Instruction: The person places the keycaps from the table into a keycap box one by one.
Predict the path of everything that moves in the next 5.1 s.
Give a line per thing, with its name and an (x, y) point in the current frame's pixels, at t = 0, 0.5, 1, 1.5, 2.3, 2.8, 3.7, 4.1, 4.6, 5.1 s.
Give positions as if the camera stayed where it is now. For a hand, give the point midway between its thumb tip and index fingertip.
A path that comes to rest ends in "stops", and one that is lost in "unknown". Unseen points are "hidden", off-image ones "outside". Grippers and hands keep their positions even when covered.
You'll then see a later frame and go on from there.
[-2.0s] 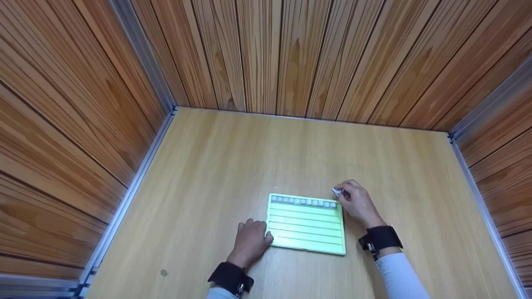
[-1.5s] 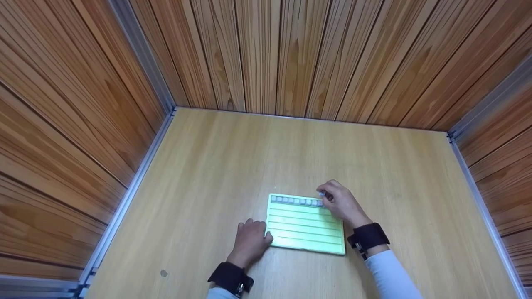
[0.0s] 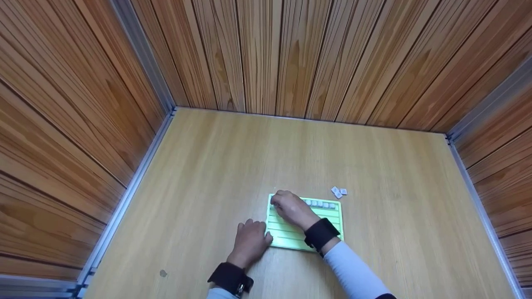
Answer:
right hand: (278, 206) (275, 206) (276, 207) (276, 206) (296, 198) (321, 191) (345, 191) stops

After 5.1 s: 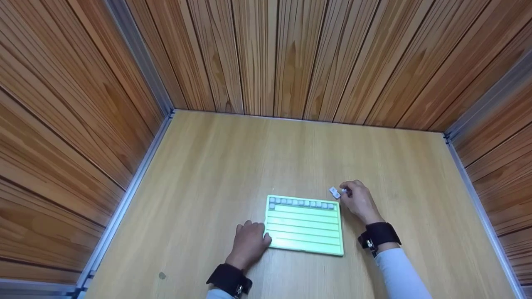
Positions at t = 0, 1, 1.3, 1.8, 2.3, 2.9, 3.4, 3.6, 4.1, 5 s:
small gray keycap: (344, 190) (329, 191) (320, 192) (305, 192) (290, 200) (279, 205) stops
right hand: (346, 190) (331, 193) (321, 193) (307, 194) (292, 201) (283, 207) (282, 208) (282, 208) (280, 209) (304, 193)

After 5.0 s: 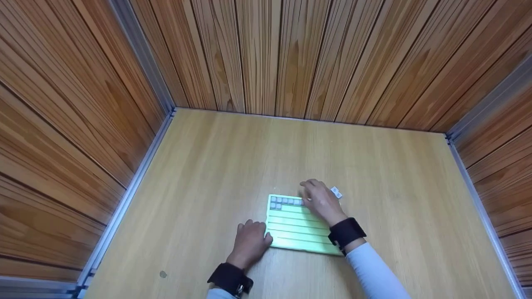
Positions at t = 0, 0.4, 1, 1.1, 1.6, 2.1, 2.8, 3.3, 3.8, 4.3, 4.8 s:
small gray keycap: (335, 190) (334, 190) (334, 190) (333, 190) (335, 186) (327, 190) (317, 193) (312, 193) (304, 197) (295, 199) (287, 204)
right hand: (305, 192) (322, 189) (332, 190) (332, 191) (333, 187) (328, 190) (320, 194) (314, 195) (306, 199) (297, 202) (290, 205)

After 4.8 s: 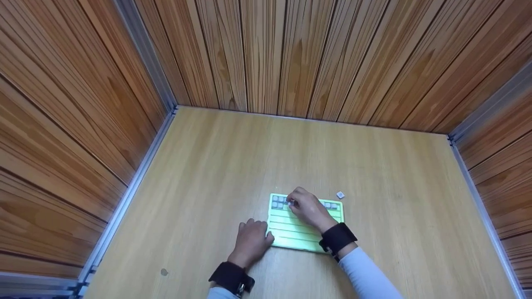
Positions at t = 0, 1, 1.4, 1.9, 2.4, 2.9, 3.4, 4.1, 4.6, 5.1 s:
small gray keycap: (340, 195) (340, 195) (340, 195) (340, 195) (340, 195) (340, 195) (341, 193) (336, 187) (324, 189) hidden
right hand: (292, 204) (289, 207) (292, 202) (313, 193) (331, 191) (338, 192) (340, 194) (336, 189) (325, 190) unknown

